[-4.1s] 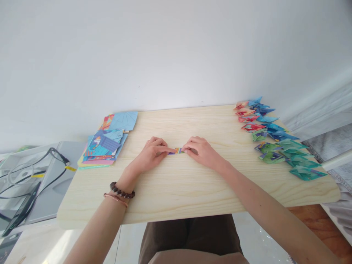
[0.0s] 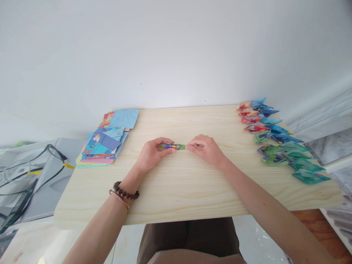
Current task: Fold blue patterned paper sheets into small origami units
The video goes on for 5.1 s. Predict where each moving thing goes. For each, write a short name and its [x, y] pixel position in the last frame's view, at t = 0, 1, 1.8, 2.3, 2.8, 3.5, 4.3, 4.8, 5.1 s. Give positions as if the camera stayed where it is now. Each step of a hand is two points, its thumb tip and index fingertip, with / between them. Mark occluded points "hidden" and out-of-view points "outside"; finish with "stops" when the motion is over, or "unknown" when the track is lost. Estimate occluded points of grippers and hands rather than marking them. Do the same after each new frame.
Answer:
green and purple patterned origami unit: [175, 147] [176, 148] [178, 154] [179, 157] stops
left hand: [175, 150]/[173, 143] [175, 151]/[173, 145] [170, 157]/[172, 149] [166, 162]/[174, 157] [166, 160]/[170, 154] [167, 163]/[172, 159] [167, 162]/[173, 155] [176, 157]/[175, 157] [177, 159]/[174, 160]
right hand: [188, 147]/[189, 151] [182, 153]/[182, 153] [185, 159]/[185, 158] [186, 162]/[186, 161] [189, 164]/[189, 163] [189, 164]/[189, 163] [189, 163]/[191, 162] [186, 161]/[190, 165] [188, 160]/[189, 168]

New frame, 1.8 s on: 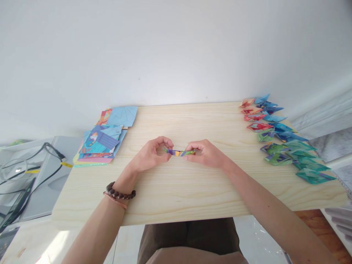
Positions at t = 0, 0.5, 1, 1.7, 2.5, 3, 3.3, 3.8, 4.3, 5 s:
left hand: [170, 155]/[173, 148] [167, 161]/[175, 156] [167, 159]/[171, 153] [168, 162]/[173, 158] [168, 161]/[174, 154] [177, 156]/[176, 155] [178, 158]/[175, 159] [174, 150]/[176, 147] [177, 156]/[179, 151] [175, 155]/[179, 154]
right hand: [186, 158]/[186, 157] [188, 161]/[187, 160] [190, 163]/[191, 162] [190, 163]/[190, 162] [190, 162]/[192, 161] [187, 160]/[191, 165] [189, 159]/[190, 167] [192, 152]/[199, 158] [191, 150]/[194, 155] [188, 152]/[186, 153]

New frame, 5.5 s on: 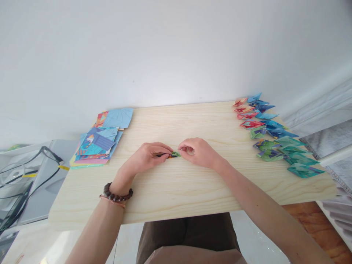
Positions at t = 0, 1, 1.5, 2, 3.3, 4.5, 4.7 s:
left hand: [167, 156]/[173, 156] [171, 156]/[173, 157] [171, 156]/[170, 157] [170, 155]/[172, 156] [172, 155]/[173, 155] [167, 160]/[167, 153] [166, 159]/[164, 153]
right hand: [183, 152]/[180, 151] [179, 155]/[179, 159] [177, 155]/[179, 157] [178, 154]/[179, 159] [178, 154]/[178, 158] [179, 157]/[176, 151] [182, 163]/[179, 150]

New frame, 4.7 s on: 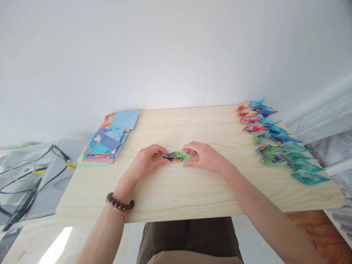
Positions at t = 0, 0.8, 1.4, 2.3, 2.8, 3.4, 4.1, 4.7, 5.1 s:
left hand: [168, 161]/[167, 155] [164, 158]/[167, 159] [167, 159]/[170, 155] [171, 158]/[172, 158] [171, 159]/[172, 158] [172, 161]/[173, 157] [161, 159]/[161, 154] [158, 157]/[159, 156] [159, 157]/[157, 156]
right hand: [185, 165]/[182, 152] [185, 160]/[184, 157] [185, 159]/[184, 156] [181, 157]/[179, 159] [181, 157]/[181, 159] [180, 158]/[180, 158] [184, 159]/[184, 158] [185, 156]/[185, 159] [184, 157]/[188, 158]

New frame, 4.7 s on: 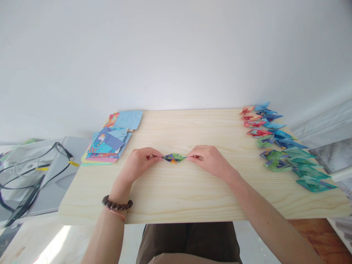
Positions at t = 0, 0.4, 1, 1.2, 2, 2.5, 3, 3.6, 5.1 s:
green and purple patterned origami unit: [174, 158] [174, 158] [175, 159] [175, 158] [175, 155] [198, 162] [276, 181] [291, 180] [284, 182]
left hand: [161, 158]/[163, 157] [162, 158]/[160, 157] [164, 158]/[165, 160] [164, 157]/[163, 158] [163, 156]/[162, 153] [181, 160]/[181, 161] [252, 175]/[250, 176] [270, 180]/[268, 181] [161, 150]/[154, 135]
right hand: [189, 158]/[189, 161] [188, 159]/[191, 160] [187, 159]/[188, 162] [187, 158]/[189, 161] [191, 154]/[190, 156] [209, 165]/[209, 166] [279, 197]/[282, 209] [280, 199]/[278, 209] [208, 186]/[208, 193]

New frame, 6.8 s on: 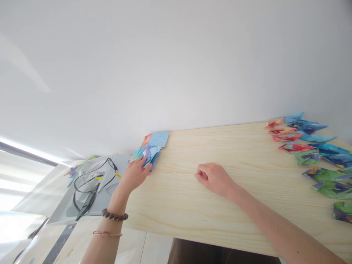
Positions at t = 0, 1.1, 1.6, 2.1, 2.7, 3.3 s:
two-tone blue patterned paper sheet: [153, 152] [153, 144] [157, 140] [163, 142] [204, 160] [203, 159]
blue paper sheet with cartoon girl: [144, 155] [149, 141] [161, 137] stops
left hand: [149, 164]/[149, 158] [149, 148]/[155, 139] [154, 143]/[155, 139] [157, 136]/[156, 133] [197, 155]/[197, 154] [196, 158]/[197, 152]
right hand: [199, 174]/[203, 179] [199, 174]/[203, 180] [199, 175]/[203, 181] [197, 174]/[197, 166] [211, 159]/[210, 152] [213, 158]/[208, 154]

